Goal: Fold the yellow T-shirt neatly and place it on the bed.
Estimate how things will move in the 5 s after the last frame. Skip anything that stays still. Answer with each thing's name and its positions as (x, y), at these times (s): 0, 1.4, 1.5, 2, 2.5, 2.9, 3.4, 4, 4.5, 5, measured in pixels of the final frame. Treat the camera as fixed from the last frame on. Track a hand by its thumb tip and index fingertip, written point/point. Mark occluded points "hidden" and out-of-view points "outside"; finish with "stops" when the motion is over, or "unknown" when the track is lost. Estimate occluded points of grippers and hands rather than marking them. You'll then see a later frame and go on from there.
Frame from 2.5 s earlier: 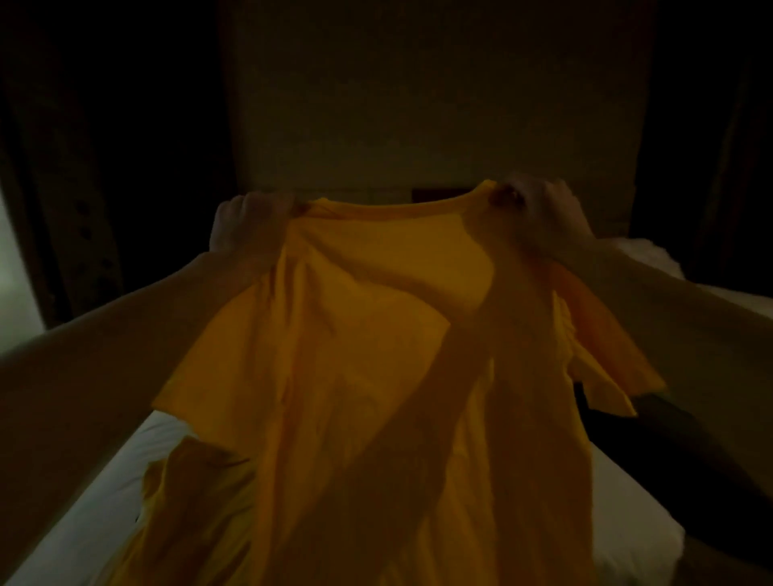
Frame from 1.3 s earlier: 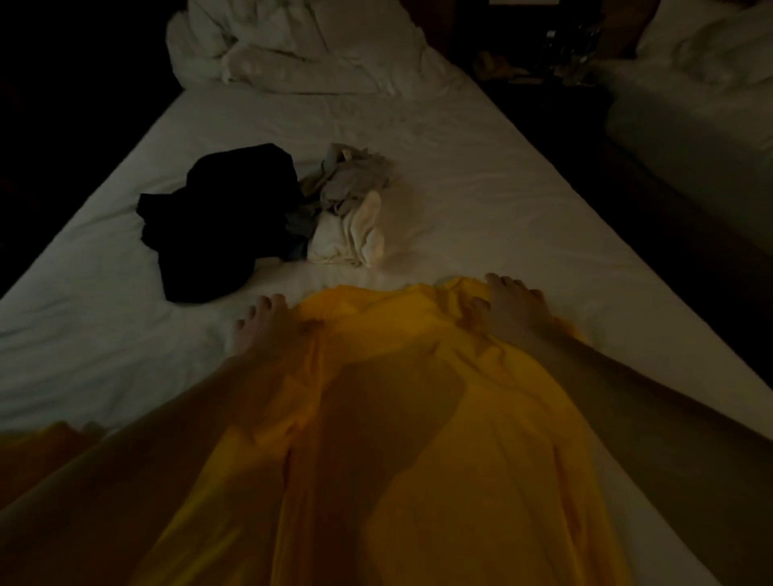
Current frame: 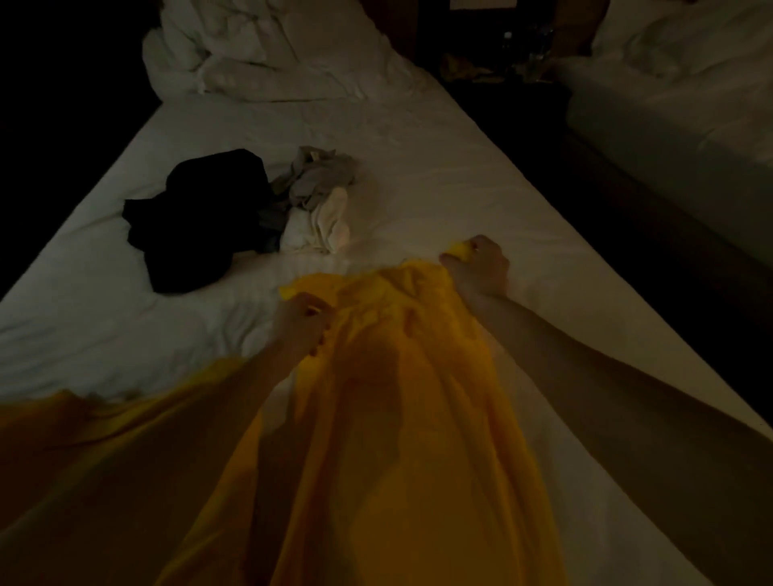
yellow T-shirt: (405, 447) (400, 506) (395, 504) (394, 478) (396, 465) (381, 398) (381, 361) (375, 343) (369, 389) outside
left hand: (332, 312)/(327, 313) outside outside outside outside/(312, 574) (269, 373)/(277, 392) (288, 295)/(284, 297) (276, 277)/(283, 279) (172, 343)/(175, 333) unknown
right hand: (439, 255)/(458, 253) outside outside outside (520, 551)/(518, 544) (491, 337)/(483, 360) (422, 264)/(425, 270) (429, 246)/(432, 249) (515, 255)/(524, 255) outside/(295, 496)

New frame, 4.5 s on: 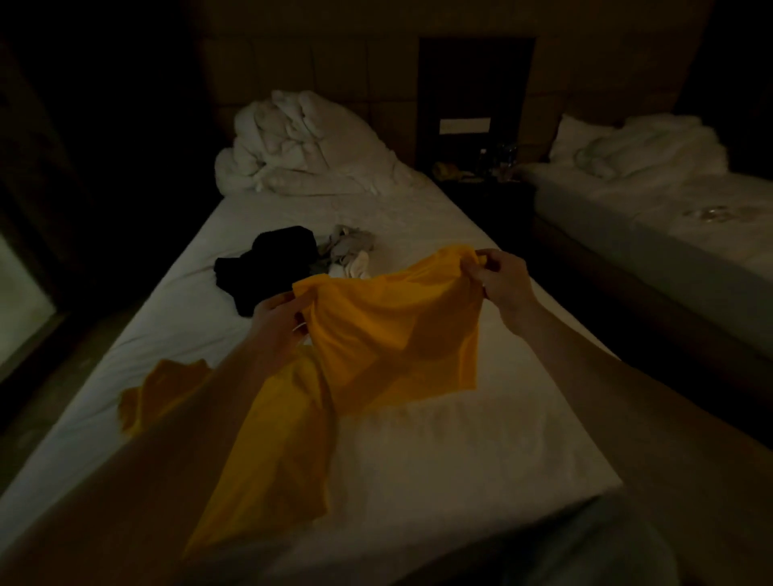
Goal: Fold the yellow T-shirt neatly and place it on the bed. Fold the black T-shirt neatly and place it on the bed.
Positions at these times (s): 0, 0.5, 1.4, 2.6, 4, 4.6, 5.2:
yellow T-shirt: (396, 336) (303, 425) (245, 458) (251, 437) stops
black T-shirt with smiley print: (276, 267) (276, 267) (276, 267) (276, 267) (351, 304) (405, 317) (405, 380)
left hand: (314, 296)/(315, 292) (168, 330)/(169, 327) (215, 371)/(208, 342) (272, 313)/(264, 289) (312, 290)/(303, 292) (307, 300)/(309, 283) (369, 243)/(369, 245)
right hand: (460, 257)/(463, 257) (391, 293)/(395, 279) (257, 363)/(274, 338) (321, 300)/(329, 276) (359, 256)/(343, 247) (468, 225)/(447, 220) (411, 313)/(422, 243)

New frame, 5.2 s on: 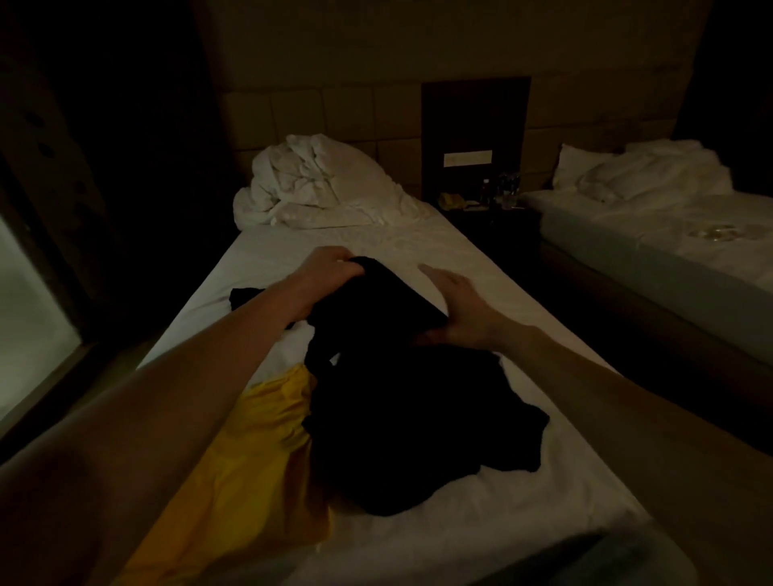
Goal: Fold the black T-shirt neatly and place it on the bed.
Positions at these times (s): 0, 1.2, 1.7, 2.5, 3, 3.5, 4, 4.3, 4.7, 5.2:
black T-shirt with smiley print: (405, 399) (416, 394) (403, 401) (385, 385) (377, 367) (385, 348) (386, 348) (395, 317) (418, 342) (398, 373)
left hand: (366, 270)/(366, 271) (400, 380)/(398, 384) (343, 361)/(336, 358) (326, 304)/(328, 313) (283, 292)/(302, 286) (285, 242)/(280, 247) (207, 211)/(224, 205) (155, 62)/(166, 71) outside (301, 159)/(292, 164)
right hand: (406, 333)/(417, 268) (407, 251)/(427, 251) (469, 302)/(462, 266) (400, 329)/(408, 334) (439, 282)/(429, 285) (469, 254)/(454, 254) (513, 215)/(500, 207) (625, 54)/(605, 45) outside (482, 141)/(480, 146)

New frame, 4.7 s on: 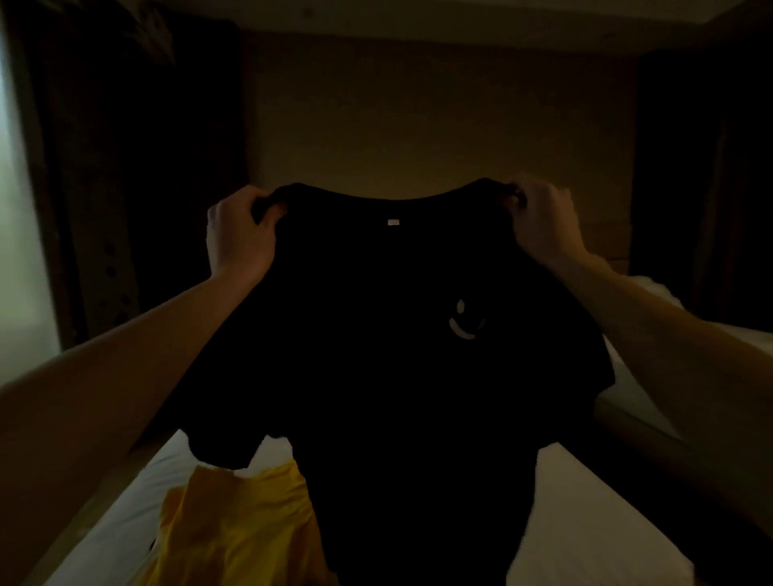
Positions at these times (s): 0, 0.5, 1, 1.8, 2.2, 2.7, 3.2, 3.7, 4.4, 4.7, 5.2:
black T-shirt with smiley print: (405, 405) (390, 442) (394, 485) (398, 521) (399, 518) (417, 507) (401, 508) (400, 524) (409, 540) (409, 536) (406, 534)
left hand: (278, 198)/(276, 202) (332, 289)/(325, 292) (356, 386)/(352, 390) (314, 442)/(307, 449) (305, 431)/(303, 432) (371, 401)/(373, 401) (358, 425)/(360, 423) (357, 510)/(350, 496) (334, 582)/(326, 570) outside outside
right hand: (508, 194)/(503, 198) (449, 281)/(449, 284) (430, 374)/(433, 379) (451, 424)/(451, 412) (458, 436)/(474, 438) (471, 414)/(480, 411) (412, 412)/(417, 406) (450, 516)/(456, 501) (499, 572)/(503, 558) (438, 574)/(440, 571) outside

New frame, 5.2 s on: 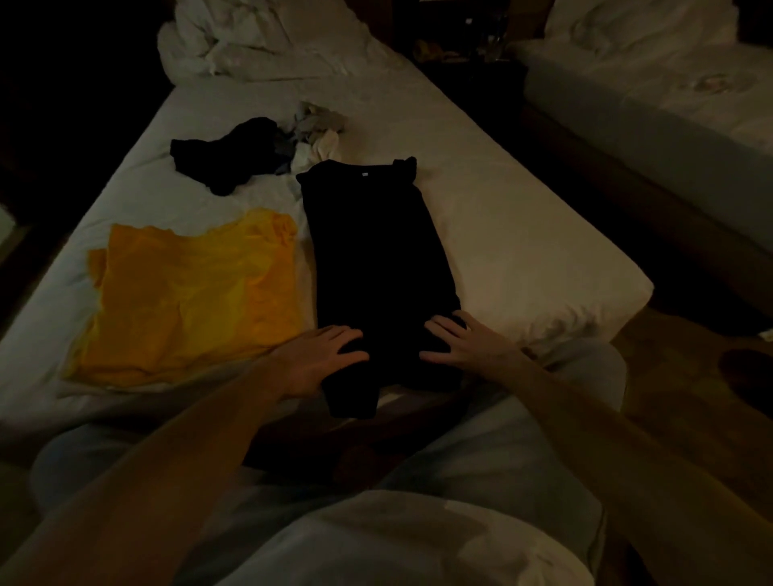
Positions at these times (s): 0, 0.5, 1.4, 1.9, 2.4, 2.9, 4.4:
black T-shirt with smiley print: (378, 278) (378, 277) (378, 238) (378, 254) (380, 264) (364, 196) (260, 326)
left hand: (321, 383)/(365, 347) (339, 372)/(367, 353) (297, 178)/(298, 177) (303, 158)/(306, 156) (307, 169)/(307, 175) (270, 110)/(271, 106) (100, 208)/(95, 199)
right hand: (488, 365)/(436, 345) (458, 366)/(437, 346) (427, 149)/(427, 164) (405, 144)/(408, 148) (396, 152)/(402, 149) (411, 84)/(412, 83) (256, 183)/(253, 175)

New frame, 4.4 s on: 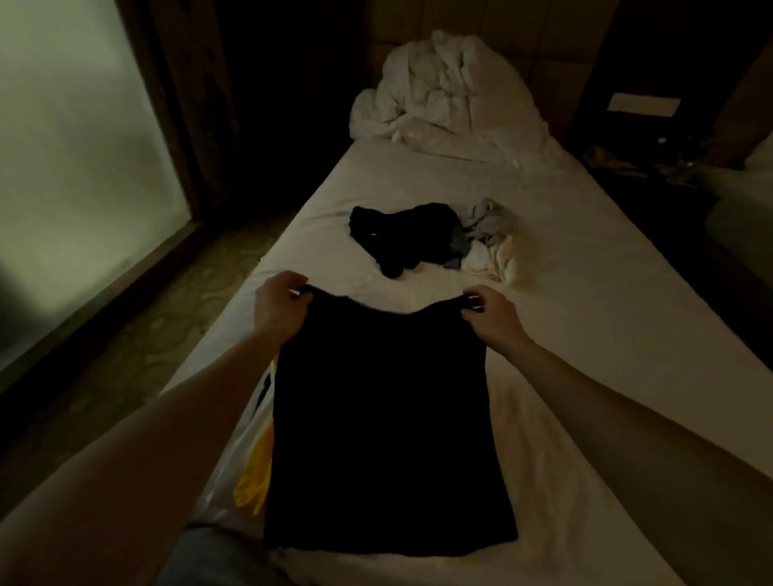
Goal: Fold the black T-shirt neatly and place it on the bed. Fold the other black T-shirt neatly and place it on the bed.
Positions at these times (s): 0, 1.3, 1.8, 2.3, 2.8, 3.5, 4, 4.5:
black T-shirt: (405, 237) (405, 237) (411, 231) (458, 283) (552, 347) (587, 383) (627, 372) (642, 407)
left hand: (308, 296)/(306, 285) (409, 274)/(400, 249) (408, 261)/(411, 258) (535, 309)/(525, 279) (513, 340)/(510, 342) (556, 383)/(554, 365) (582, 324)/(594, 322) (555, 367)/(555, 364)
right hand: (462, 310)/(458, 296) (436, 273)/(439, 252) (439, 273)/(440, 242) (535, 304)/(531, 287) (730, 374)/(726, 367) (684, 395)/(663, 388) (712, 396)/(689, 363) (714, 352)/(696, 372)

